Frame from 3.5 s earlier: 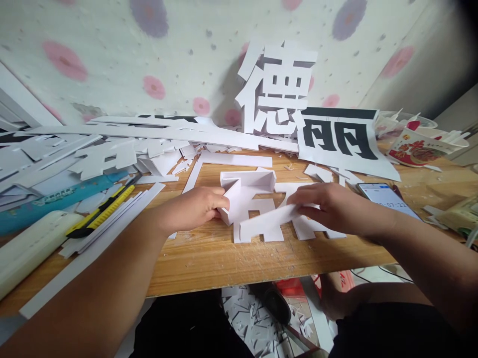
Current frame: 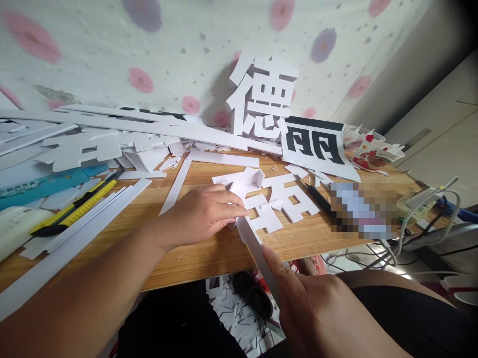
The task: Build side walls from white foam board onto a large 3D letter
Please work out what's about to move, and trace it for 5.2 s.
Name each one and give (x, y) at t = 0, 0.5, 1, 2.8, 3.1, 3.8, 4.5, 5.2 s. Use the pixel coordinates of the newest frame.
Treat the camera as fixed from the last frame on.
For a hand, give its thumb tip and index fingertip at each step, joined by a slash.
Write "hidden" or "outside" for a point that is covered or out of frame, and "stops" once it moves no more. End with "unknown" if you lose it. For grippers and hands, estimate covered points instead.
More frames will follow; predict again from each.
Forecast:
white foam board strip: (260, 259) (258, 259) (258, 260) hidden hidden (264, 268) (275, 289) (274, 287)
black utility knife: (319, 200) (319, 200) (319, 200) (319, 200) (319, 200) (319, 200) (337, 200) (351, 151)
right hand: (292, 298)/(262, 239) (295, 304)/(259, 243) (285, 305)/(249, 245) unknown

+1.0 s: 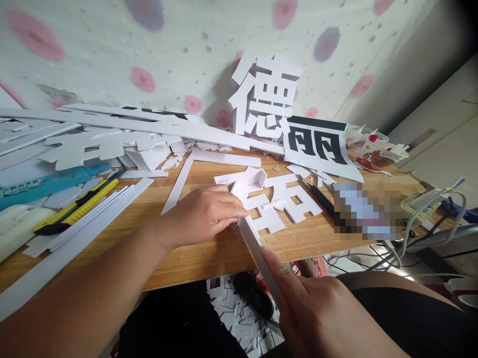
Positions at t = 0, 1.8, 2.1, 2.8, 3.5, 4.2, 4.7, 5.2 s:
white foam board strip: (261, 261) hidden hidden (267, 268) (278, 290) (278, 288) (274, 292) (275, 288)
black utility knife: (323, 201) (323, 201) (323, 201) (323, 201) (341, 200) (356, 151) (294, 185) (297, 186)

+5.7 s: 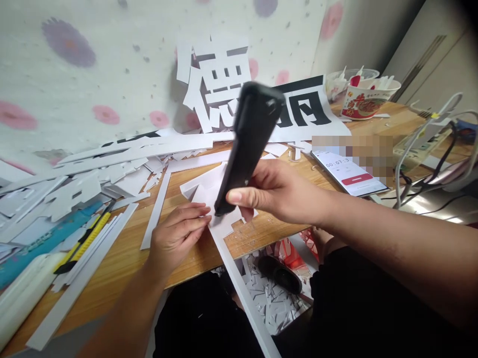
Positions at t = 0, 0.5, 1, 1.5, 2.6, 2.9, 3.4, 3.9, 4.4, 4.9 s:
white foam board strip: (239, 286) (224, 297) (225, 267) (225, 212) (207, 185) (208, 182) (206, 181) (201, 181) (230, 149) (223, 148)
small white foam board piece: hidden hidden hidden hidden (188, 190) (191, 188) (182, 186) (177, 187) (166, 172) (172, 171)
black utility knife: (246, 144) (290, 169) (282, 174) stops
left hand: (204, 225)/(212, 221) (188, 236)/(198, 241) (149, 229)/(158, 240) (200, 164)/(211, 185) (188, 165)/(195, 178) (188, 165)/(193, 178) (180, 161)/(189, 172) (178, 163)/(188, 173) (157, 153)/(161, 165) (163, 152)/(173, 167)
right hand: (220, 198)/(230, 201) (292, 160)/(282, 158) (236, 221)/(229, 207) (248, 210)/(255, 203) (229, 190)/(243, 187) (228, 187)/(246, 186) (221, 184)/(238, 182) (214, 183)/(237, 182) (238, 150)/(248, 151) (262, 157)/(265, 154)

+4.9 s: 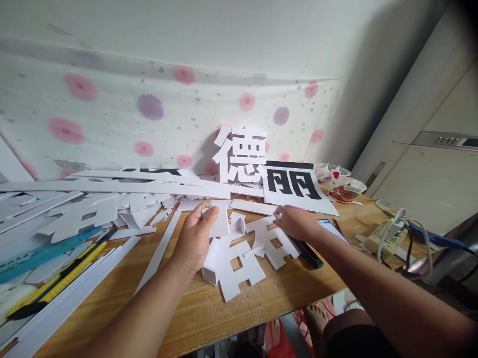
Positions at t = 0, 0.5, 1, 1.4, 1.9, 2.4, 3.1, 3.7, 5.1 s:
small white foam board piece: (218, 220) (223, 223) (244, 238) (244, 240) (244, 239) (249, 247) (249, 251) (267, 295) (241, 275)
black utility knife: (308, 253) (310, 240) (278, 244) (277, 247) (277, 247) (277, 247) (279, 252) (292, 254) (269, 267)
left hand: (220, 206)/(216, 215) (227, 213)/(221, 220) (250, 239)/(242, 235) (249, 238)/(241, 235) (249, 237)/(241, 234) (250, 243)/(250, 241) (255, 254)/(249, 253) (266, 286)/(258, 275) (250, 237)/(244, 257)
right hand: (275, 218)/(276, 214) (295, 228)/(298, 227) (265, 243)/(265, 245) (260, 240)/(267, 250) (260, 241)/(267, 248) (258, 240)/(265, 247) (261, 244)/(267, 251) (269, 239)/(275, 248) (260, 269)/(272, 280)

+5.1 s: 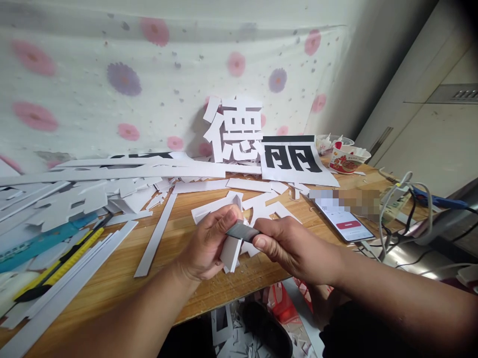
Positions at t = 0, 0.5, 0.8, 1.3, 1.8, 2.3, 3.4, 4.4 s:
small white foam board piece: (232, 249) (232, 248) (232, 249) (233, 242) (229, 236) (228, 233) (229, 222) (247, 241)
black utility knife: (254, 237) (251, 243) (255, 235) (251, 249) (255, 238) (248, 256) (266, 237) (260, 219)
left hand: (239, 209)/(236, 232) (238, 208)/(232, 233) (242, 210)/(236, 230) (237, 207)/(232, 231) (233, 203)/(228, 226) (231, 203)/(228, 229) (231, 198)/(230, 217) (241, 214)/(245, 230)
right hand: (252, 242)/(266, 251) (249, 252)/(263, 261) (252, 244)/(269, 255) (248, 258)/(265, 268) (252, 245)/(267, 256) (244, 265)/(260, 274) (259, 250)/(259, 250) (264, 216)/(253, 212)

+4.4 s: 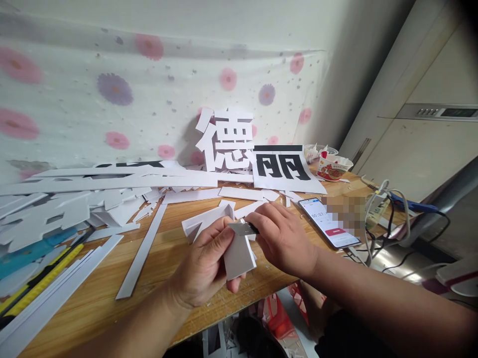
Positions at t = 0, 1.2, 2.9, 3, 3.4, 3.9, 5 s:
small white foam board piece: (239, 254) (237, 232) hidden (224, 208) (234, 218) (230, 214) (232, 217)
black utility knife: (252, 230) (294, 217) stops
blue hot glue gun: (415, 207) (415, 207) (439, 169) (459, 162) (319, 235) (323, 242) (315, 238)
left hand: (233, 226)/(237, 242) (237, 231)/(235, 223) unknown
right hand: (256, 226)/(245, 223) (245, 236)/(250, 235) (439, 188)/(433, 173) (446, 186)/(429, 173) (305, 260)/(304, 253) (292, 258)/(290, 261) (286, 246)/(297, 256)

